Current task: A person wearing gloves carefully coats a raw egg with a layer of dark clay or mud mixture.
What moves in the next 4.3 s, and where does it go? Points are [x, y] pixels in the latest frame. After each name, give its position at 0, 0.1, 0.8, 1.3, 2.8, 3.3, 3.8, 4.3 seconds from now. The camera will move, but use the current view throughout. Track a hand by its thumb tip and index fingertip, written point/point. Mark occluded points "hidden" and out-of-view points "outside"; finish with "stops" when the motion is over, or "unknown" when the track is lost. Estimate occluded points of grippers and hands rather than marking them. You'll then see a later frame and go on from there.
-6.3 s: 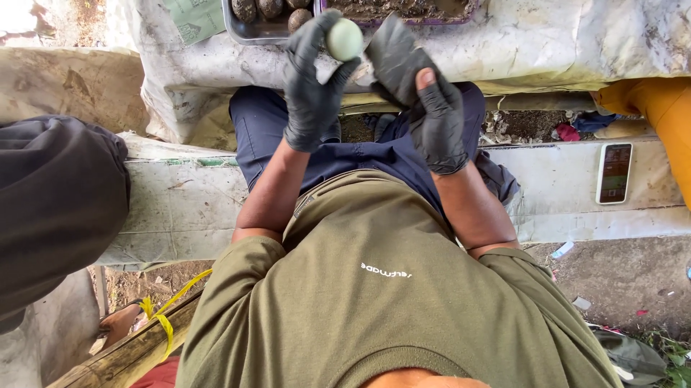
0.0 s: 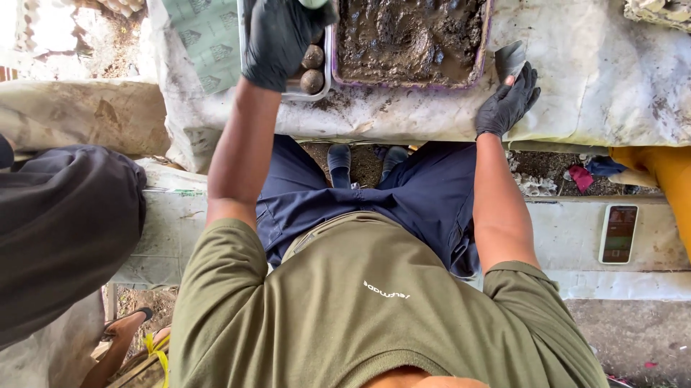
pale green egg: [313, 2] [319, 14] [383, 166] [364, 175] [358, 172] [359, 173] [379, 200] [374, 195]
small gray-green sandpaper piece: [511, 59] [526, 58] [402, 168] [377, 178] [366, 172] [366, 174] [378, 158] [376, 179]
left hand: outside outside [400, 162]/[399, 144] [380, 162]/[378, 145] [349, 152]/[342, 116] [343, 148]/[341, 111] [363, 178]/[348, 135] [364, 165]/[363, 134]
right hand: [515, 77]/[524, 63] [529, 83]/[547, 58] [396, 176]/[396, 155] [368, 202]/[372, 172] [373, 206]/[373, 180] [365, 201]/[362, 175] [387, 182]/[382, 158] [375, 193]/[370, 169]

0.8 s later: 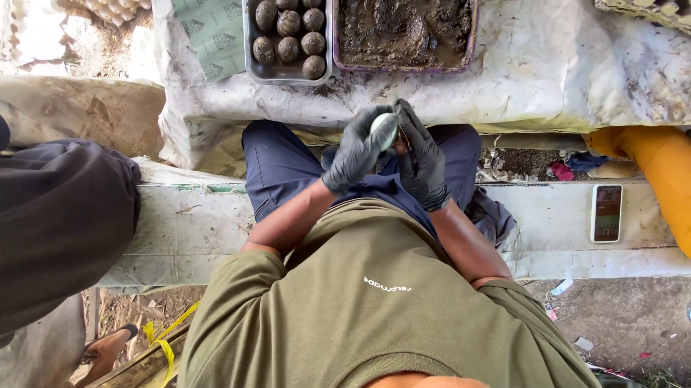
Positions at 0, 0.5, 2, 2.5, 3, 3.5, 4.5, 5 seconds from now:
pale green egg: [383, 129] [366, 137] [362, 130] [363, 130] [382, 154] [378, 148] [372, 126] [368, 132]
small gray-green sandpaper piece: [401, 127] [380, 133] [369, 130] [369, 132] [379, 120] [380, 130] [376, 124] [373, 127]
left hand: [398, 121]/[396, 110] [380, 126]/[377, 114] [353, 111]/[346, 78] [348, 105]/[346, 70] [369, 126]/[355, 83] [368, 120]/[366, 93] [370, 104]/[367, 76] [360, 105]/[358, 79]
right hand: [396, 136]/[395, 115] [372, 157]/[376, 127] [377, 164]/[376, 137] [369, 159]/[366, 133] [388, 141]/[382, 122] [380, 142]/[374, 122] [382, 156]/[379, 128] [381, 150]/[379, 123]

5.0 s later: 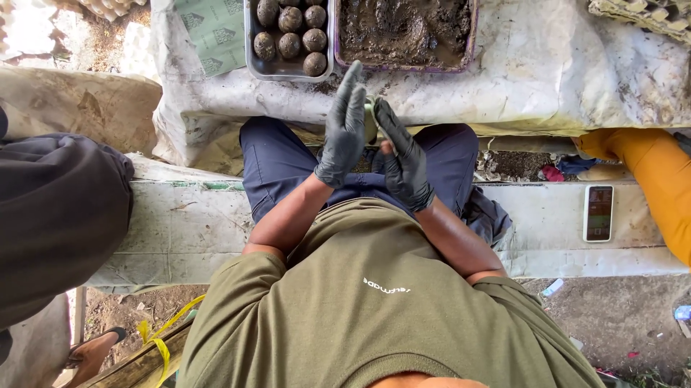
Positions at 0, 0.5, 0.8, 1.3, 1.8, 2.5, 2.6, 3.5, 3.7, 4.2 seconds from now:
pale green egg: [369, 121] [380, 137] [368, 120] [383, 130] [384, 137] [373, 122] [384, 138] [370, 124] [370, 116] [381, 133]
small gray-green sandpaper piece: [375, 115] [380, 110] [374, 116] [380, 108] [382, 103] [381, 114] [383, 106] [400, 99] [386, 119] [382, 110]
left hand: [361, 93]/[359, 65] [373, 109]/[368, 73] [362, 97]/[358, 63] [375, 101]/[368, 61] [379, 108]/[371, 64] [372, 97]/[361, 56] [387, 114]/[371, 61] [373, 103]/[369, 66] stops
right hand: [383, 140]/[381, 111] [392, 134]/[382, 111] [385, 145]/[380, 117] [392, 133]/[387, 112] [397, 133]/[388, 110] [392, 143]/[381, 120] [398, 135]/[384, 115] [411, 125]/[409, 104] [393, 140]/[390, 117] [391, 140]/[385, 107]

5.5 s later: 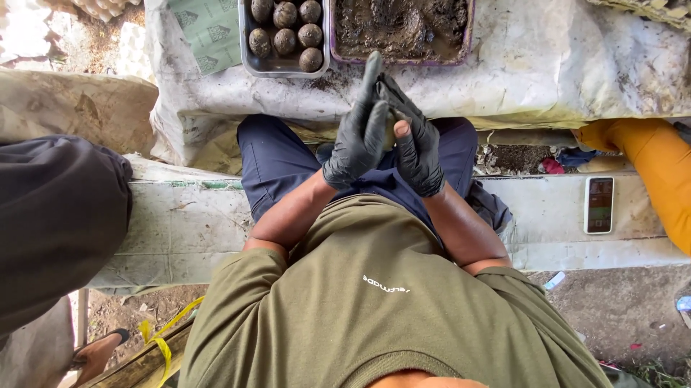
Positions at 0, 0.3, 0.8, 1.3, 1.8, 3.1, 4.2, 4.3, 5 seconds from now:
pale green egg: [387, 129] [375, 110] [381, 128] [373, 113] [363, 104] [373, 112] hidden hidden hidden
small gray-green sandpaper piece: [389, 99] [380, 103] [385, 100] [379, 104] [394, 103] [373, 97] [377, 74] [375, 79] [374, 85]
left hand: [377, 101]/[369, 57] [366, 88]/[358, 48] [367, 96]/[365, 53] [365, 82]/[361, 47] [376, 93]/[366, 81] [392, 122]/[386, 89] [399, 117]/[394, 92] [394, 107]/[390, 87] [390, 120]/[386, 92]
right hand: [398, 128]/[388, 96] [390, 138]/[382, 107] [394, 126]/[383, 103] [390, 139]/[381, 105] [410, 121]/[399, 103] [379, 127]/[373, 98] [377, 111]/[372, 75] [373, 116]/[368, 80] [367, 118]/[373, 82]

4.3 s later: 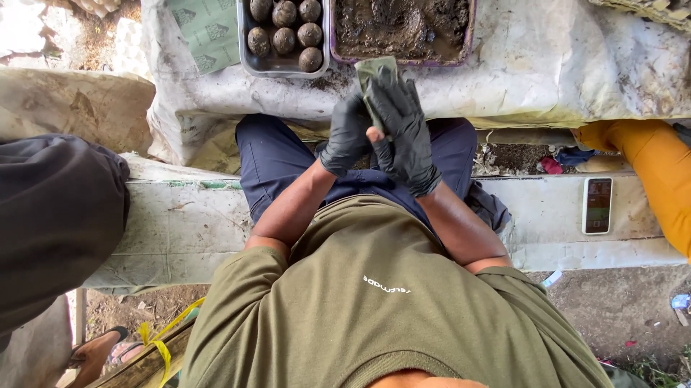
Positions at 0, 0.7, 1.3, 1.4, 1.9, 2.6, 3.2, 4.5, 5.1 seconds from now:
pale green egg: hidden hidden [370, 98] [369, 98] [384, 107] [371, 102] [381, 107] [373, 101] [383, 106]
left hand: [394, 110]/[390, 90] [389, 122]/[385, 93] [393, 111]/[382, 76] [396, 110]/[387, 80] [397, 115]/[395, 84] [381, 113]/[375, 86] [390, 117]/[386, 91] [396, 110]/[383, 81] [391, 116]/[381, 85]
right hand: [373, 120]/[368, 84] [367, 121]/[373, 85] [370, 123]/[369, 95] [369, 122]/[372, 93] [389, 117]/[385, 83] [373, 131]/[368, 99] [374, 120]/[377, 88] [372, 119]/[379, 92] [378, 106]/[386, 81]

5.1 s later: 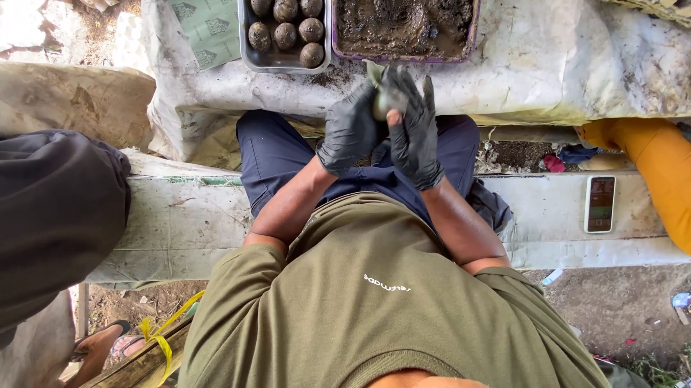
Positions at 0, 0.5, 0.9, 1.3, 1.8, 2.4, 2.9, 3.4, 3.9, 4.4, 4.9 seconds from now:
pale green egg: [383, 105] [381, 104] [376, 99] [384, 102] [387, 105] [385, 104] [384, 110] [384, 110] [383, 116] [390, 123] [387, 115]
small gray-green sandpaper piece: [382, 83] [391, 84] [405, 94] [404, 97] [406, 95] [400, 97] [402, 100] [403, 98] [402, 108] [409, 114] [403, 116]
left hand: [392, 114]/[381, 83] [402, 112]/[387, 81] [394, 100]/[387, 74] [389, 107]/[385, 66] [400, 122]/[389, 74] [400, 133]/[385, 76] [388, 143]/[381, 82] [385, 142]/[381, 88] [387, 147]/[383, 89] [390, 154]/[394, 99] [392, 148]/[386, 92]
right hand: [378, 105]/[386, 80] [380, 105]/[388, 82] [408, 109]/[408, 89] [400, 113]/[403, 96] [404, 119]/[407, 101] [409, 133]/[403, 108] [408, 136]/[401, 105] [412, 140]/[404, 108] [409, 140]/[402, 107] [406, 133]/[406, 106] [408, 140]/[402, 112]

